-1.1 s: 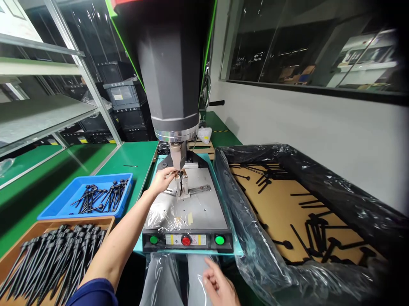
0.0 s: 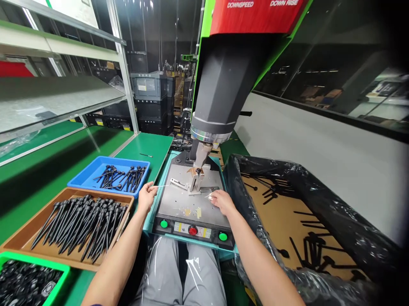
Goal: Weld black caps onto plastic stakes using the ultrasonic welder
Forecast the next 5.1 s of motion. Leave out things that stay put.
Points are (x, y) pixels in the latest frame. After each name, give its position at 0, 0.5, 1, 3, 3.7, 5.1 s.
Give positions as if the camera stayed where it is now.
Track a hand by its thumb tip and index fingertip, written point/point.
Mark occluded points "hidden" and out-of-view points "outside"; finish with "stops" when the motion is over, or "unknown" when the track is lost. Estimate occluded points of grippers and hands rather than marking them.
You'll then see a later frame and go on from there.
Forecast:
clear plastic film sheet: (181, 212) (189, 186) (191, 172) (190, 186) (193, 187) (194, 191)
left hand: (159, 187)/(154, 182) (165, 164)/(160, 160) (167, 151)/(164, 149) (163, 153)/(160, 152) (163, 223)/(157, 215) (173, 218)/(174, 213)
right hand: (209, 192)/(213, 194) (217, 171)/(224, 171) (214, 156)/(221, 156) (222, 161)/(222, 164) (224, 237)/(234, 231) (216, 212)/(219, 205)

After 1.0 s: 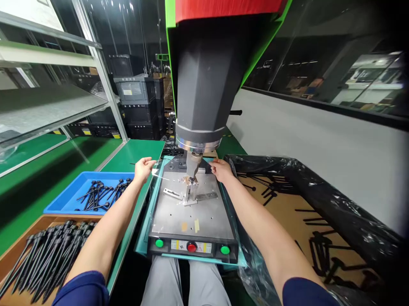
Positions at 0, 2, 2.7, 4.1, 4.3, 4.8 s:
clear plastic film sheet: (184, 181) (185, 195) (188, 197) (190, 201) (189, 204) (187, 218)
left hand: (156, 161)/(152, 159) (152, 163)/(149, 161) (158, 243)/(151, 233) (169, 236)/(169, 230) (164, 236)/(166, 235) (147, 249)/(150, 250)
right hand: (206, 161)/(214, 161) (216, 165)/(216, 168) (225, 251)/(236, 242) (215, 224)/(217, 214) (214, 228)/(214, 224) (226, 242)/(232, 243)

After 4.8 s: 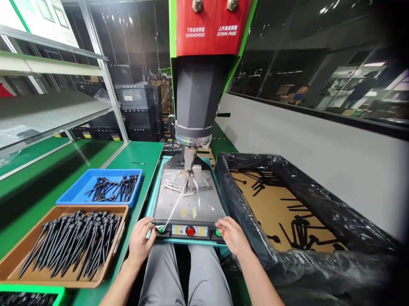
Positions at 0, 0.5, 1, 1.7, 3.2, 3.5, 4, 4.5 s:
clear plastic film sheet: (186, 204) (189, 218) (189, 257) (188, 263) (176, 237) stops
black plastic stake with cap: (187, 182) (187, 182) (187, 182) (187, 182) (187, 180) (193, 197) (186, 217) (175, 225)
left hand: (153, 229)/(155, 229) (151, 267)/(154, 268) (151, 291)/(152, 295) (152, 302)/(155, 305) (165, 286)/(161, 283) (166, 254)/(168, 248) (182, 227)/(184, 226) (176, 240)/(176, 242)
right hand: (219, 220)/(224, 223) (230, 262)/(240, 271) (235, 287)/(239, 294) (242, 294)/(245, 295) (189, 172)/(188, 171) (189, 199)/(192, 194) (184, 214)/(188, 208) (172, 226)/(175, 210)

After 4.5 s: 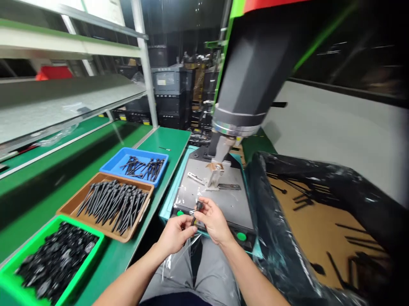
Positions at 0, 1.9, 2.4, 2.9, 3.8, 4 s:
black plastic stake: hidden hidden hidden outside (213, 236) (210, 238)
small black cap: hidden hidden hidden (202, 212) (200, 219) (201, 221)
right hand: (195, 214)/(199, 200) outside unknown

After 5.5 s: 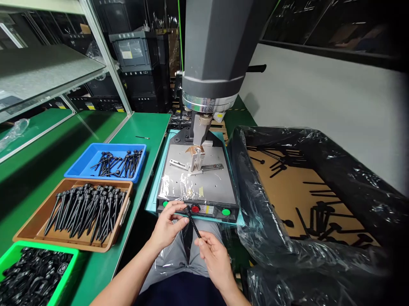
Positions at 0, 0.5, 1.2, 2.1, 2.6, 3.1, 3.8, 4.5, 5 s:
clear plastic film sheet: (180, 204) (180, 204) (180, 204) (180, 204) (189, 202) (186, 200) (188, 166) (187, 143) (193, 148)
black plastic stake: (193, 224) (203, 207) (198, 158) (197, 157) stops
small black cap: (187, 209) (197, 193) (199, 148) stops
left hand: (187, 218)/(187, 207) (200, 194)/(196, 191) (197, 151)/(197, 148) (198, 149)/(198, 150) (160, 175)/(158, 172) (164, 176)/(161, 178) (156, 148)/(155, 149) (158, 124)/(157, 125) (166, 124)/(164, 124)
right hand: (200, 238)/(197, 233) (209, 218)/(207, 213) (223, 236)/(222, 229) (220, 233)/(218, 225) (225, 183)/(224, 179) (216, 177)/(215, 179) (216, 147)/(222, 145) (211, 127)/(213, 126) unknown

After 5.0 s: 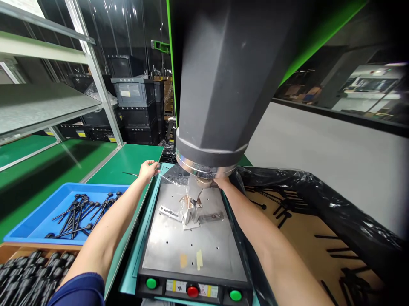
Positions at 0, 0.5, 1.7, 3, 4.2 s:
clear plastic film sheet: (187, 191) (191, 213) (192, 231) stops
left hand: (158, 163)/(156, 162) (168, 177)/(166, 174) (136, 243)/(134, 236) (146, 279)/(138, 259) (133, 280)/(137, 272)

